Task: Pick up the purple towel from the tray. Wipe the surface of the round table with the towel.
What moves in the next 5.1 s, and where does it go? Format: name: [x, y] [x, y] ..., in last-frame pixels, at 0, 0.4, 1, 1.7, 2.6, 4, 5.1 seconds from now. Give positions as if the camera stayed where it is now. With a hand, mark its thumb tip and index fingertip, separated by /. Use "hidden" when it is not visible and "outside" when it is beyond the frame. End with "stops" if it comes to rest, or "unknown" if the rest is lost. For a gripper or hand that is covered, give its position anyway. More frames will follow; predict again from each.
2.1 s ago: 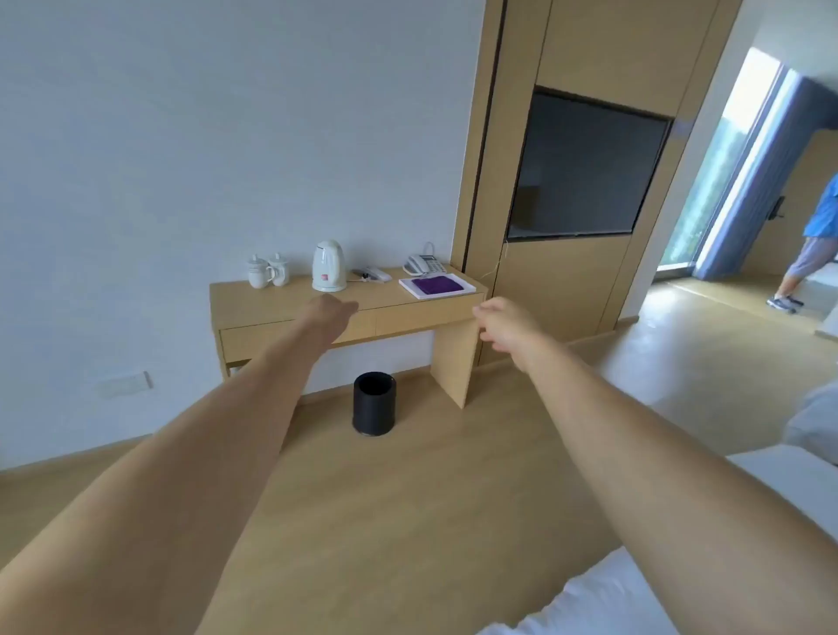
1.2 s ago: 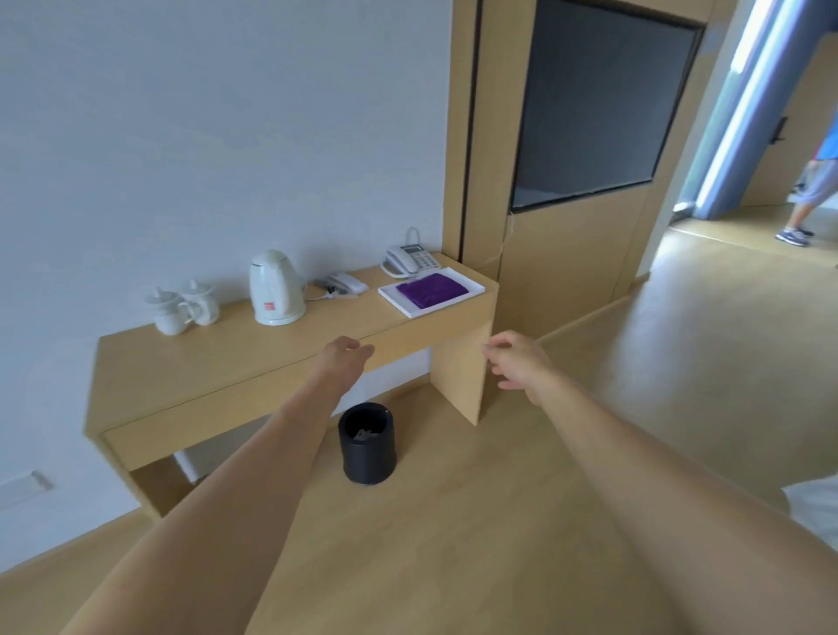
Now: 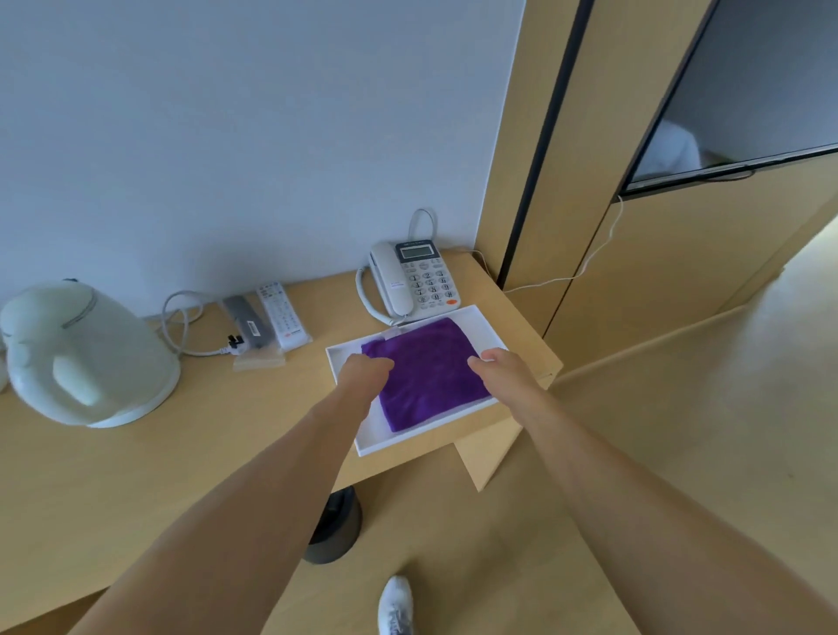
purple towel: [427, 373] [431, 373] [419, 351] [219, 367] hidden hidden hidden
left hand: [386, 366]/[382, 372] [391, 358]/[386, 363] [386, 332]/[378, 339] [110, 383]/[124, 378] unknown
right hand: [470, 356]/[482, 351] [454, 339]/[470, 354] [435, 328]/[432, 325] [226, 294]/[222, 304] unknown

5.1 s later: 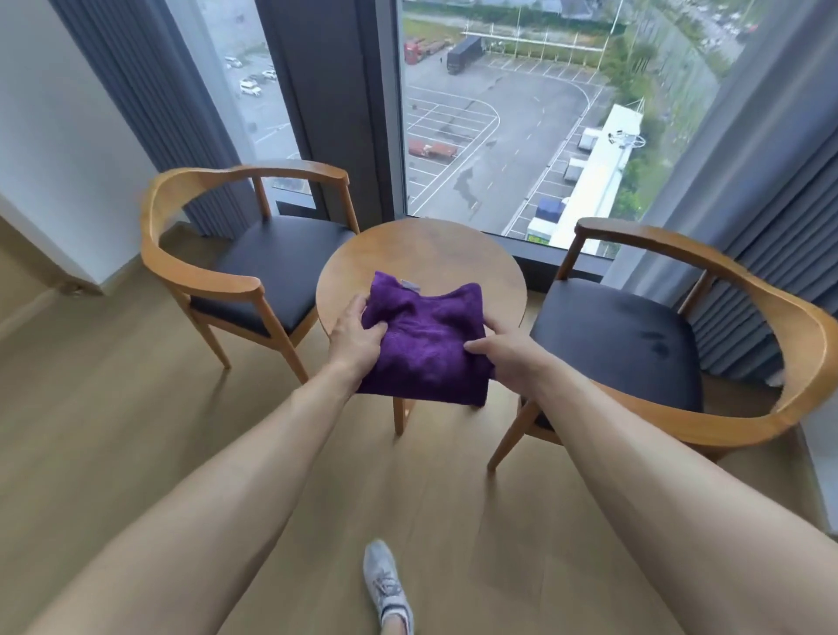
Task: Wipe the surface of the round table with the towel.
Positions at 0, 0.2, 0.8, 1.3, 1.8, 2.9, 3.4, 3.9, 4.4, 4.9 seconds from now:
purple towel: [426, 343] [427, 326] [403, 290] [398, 304] [427, 268] [414, 261] [419, 232] [420, 243] [468, 248] [392, 249]
left hand: [383, 322]/[382, 299] [390, 307]/[394, 294] [377, 278]/[371, 265] [416, 304]/[406, 283] [445, 267]/[435, 252] [420, 260]/[428, 252] [434, 229]/[426, 219] [422, 248]/[432, 241] [483, 250]/[481, 237] [401, 252]/[405, 240]
right hand: [466, 352]/[459, 313] [454, 331]/[456, 304] [426, 291]/[437, 273] [430, 290]/[436, 277] [471, 272]/[473, 262] [469, 273]/[475, 259] [469, 270]/[474, 259] [473, 267]/[478, 256] [494, 253]/[498, 244] [459, 271]/[464, 261]

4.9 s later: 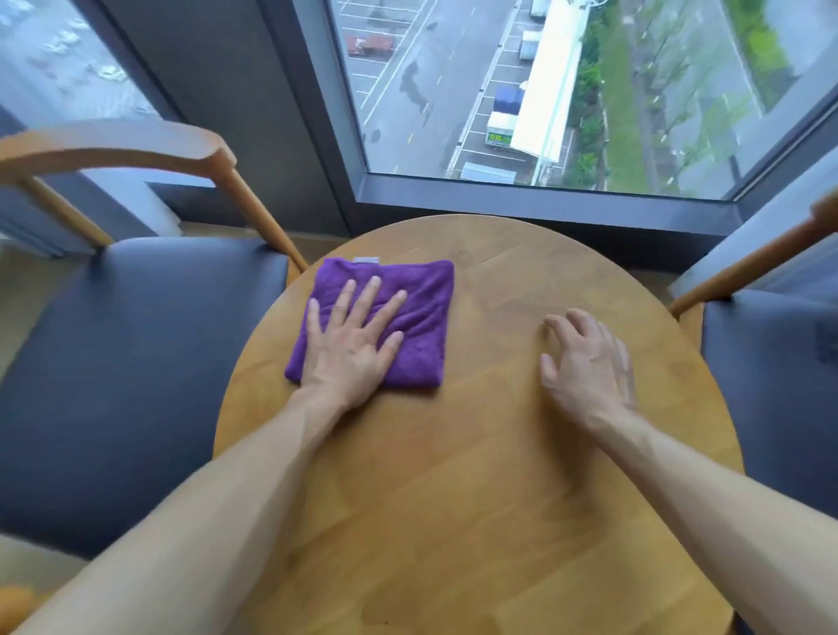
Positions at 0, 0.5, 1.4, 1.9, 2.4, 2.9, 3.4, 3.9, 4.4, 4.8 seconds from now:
purple towel: [375, 322] [340, 426] [280, 517] outside [612, 617] [647, 554] [567, 483] [636, 357] [617, 351] [560, 280]
left hand: [396, 330]/[398, 291] [380, 414]/[344, 381] [318, 527]/[296, 474] outside/[551, 605] [587, 574]/[598, 538] [444, 475]/[448, 428] [435, 389]/[425, 349] [457, 368]/[445, 329] [461, 371]/[446, 330] [442, 334]/[433, 318]
right hand: [546, 357]/[549, 324] [490, 396]/[491, 357] [471, 472]/[483, 427] [576, 553]/[584, 501] [628, 599]/[663, 548] [575, 521]/[632, 468] [509, 498]/[521, 425] [578, 354]/[605, 304] [562, 362]/[574, 306] [507, 280]/[527, 237]

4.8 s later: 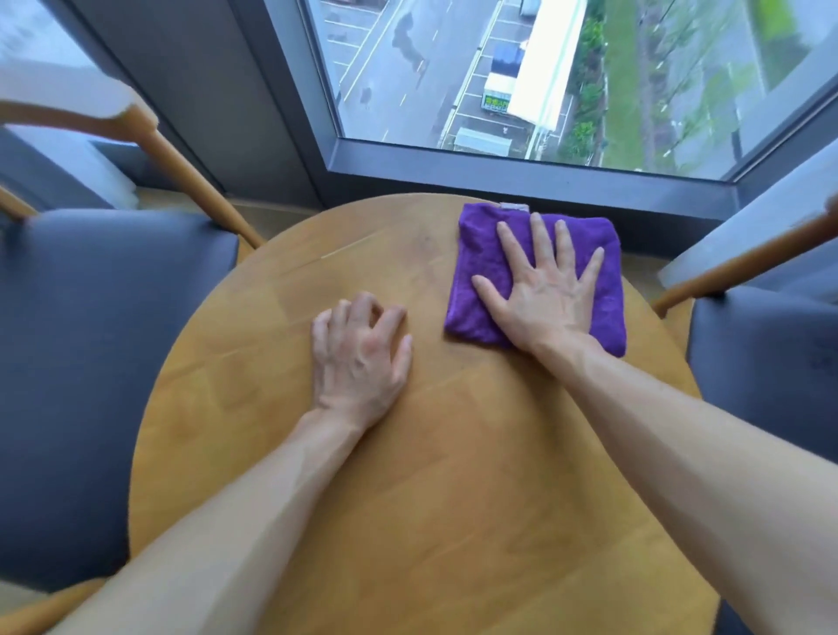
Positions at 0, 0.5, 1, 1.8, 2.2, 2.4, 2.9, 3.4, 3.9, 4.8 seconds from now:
purple towel: [538, 278] [453, 315] [359, 256] [530, 301] [390, 326] [362, 387] [654, 434] [400, 499] [640, 570] outside
left hand: [401, 339]/[393, 318] [299, 278]/[306, 257] [236, 241]/[258, 223] [313, 312]/[317, 284] [285, 268]/[308, 265] [295, 265]/[315, 268] [351, 371]/[350, 329] [332, 375]/[330, 385] [490, 505]/[483, 450] outside/[298, 622]
right hand: [478, 276]/[504, 226] [400, 320]/[432, 266] [298, 256]/[332, 206] [473, 291]/[512, 249] [329, 335]/[355, 276] [305, 409]/[320, 343] [594, 423]/[628, 372] [339, 541]/[348, 462] [582, 576]/[613, 503] outside/[357, 601]

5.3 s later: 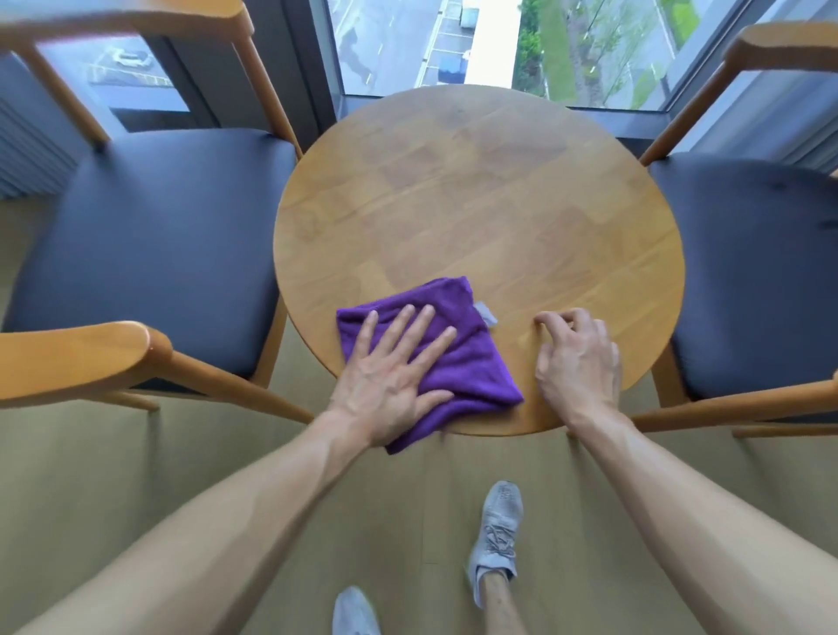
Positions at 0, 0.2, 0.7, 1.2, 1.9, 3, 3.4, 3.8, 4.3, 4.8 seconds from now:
purple towel: [426, 360] [360, 294] [517, 296] [492, 184] [519, 189] [395, 156] [445, 219] [541, 217] [529, 186] [392, 239]
left hand: [448, 391]/[443, 332] [387, 301]/[370, 258] [527, 326]/[532, 286] [537, 180]/[514, 182] [576, 227]/[573, 225] [432, 153]/[413, 135] [435, 244]/[451, 229] [543, 245]/[556, 223] [562, 189]/[551, 164] [422, 232]/[404, 211]
right hand: [551, 349]/[540, 326] [556, 337]/[546, 320] [610, 255]/[602, 240] [614, 182]/[605, 177] [624, 163]/[616, 165] [592, 179]/[591, 181] [590, 195]/[596, 195] [610, 210]/[597, 204] [626, 170]/[620, 173] [572, 212]/[590, 197]

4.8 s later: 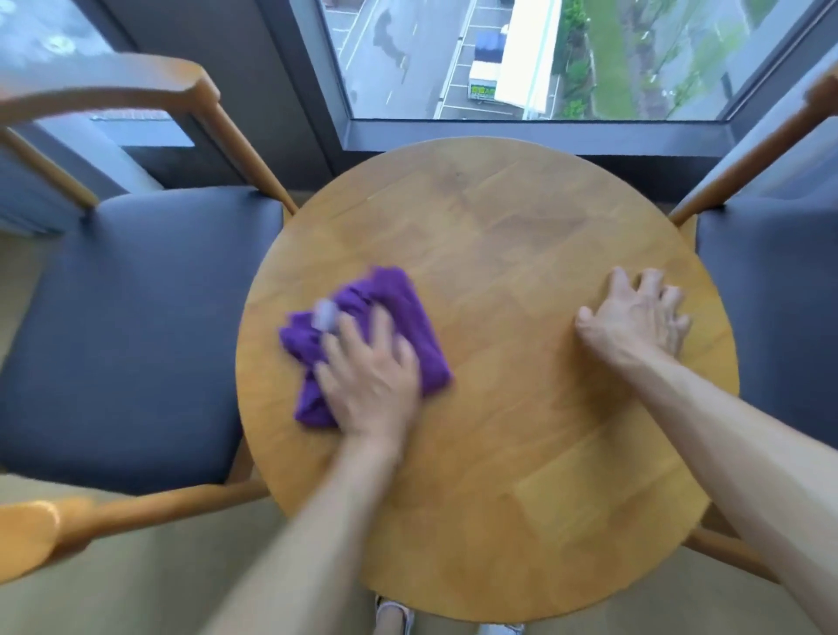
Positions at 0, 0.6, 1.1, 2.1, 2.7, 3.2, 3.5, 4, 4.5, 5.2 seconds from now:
purple towel: [365, 348] [396, 492] [370, 409] [478, 190] [570, 253] [644, 316] [458, 363] [698, 403] [669, 261] [540, 146]
left hand: [401, 340]/[381, 311] [446, 498]/[425, 454] [415, 397]/[391, 371] [500, 195]/[502, 169] [433, 176]/[442, 159] [447, 235]/[452, 204] [419, 264]/[431, 237] [450, 298]/[450, 263] [433, 288]/[438, 265] [478, 153]/[480, 156]
right hand: [589, 309]/[614, 285] [509, 342]/[511, 297] [551, 352]/[544, 315] [646, 269]/[650, 254] [506, 240]/[545, 203] [592, 319]/[629, 285] [420, 398]/[429, 331] [660, 425]/[696, 364] [654, 255]/[692, 225] [533, 129]/[549, 115]

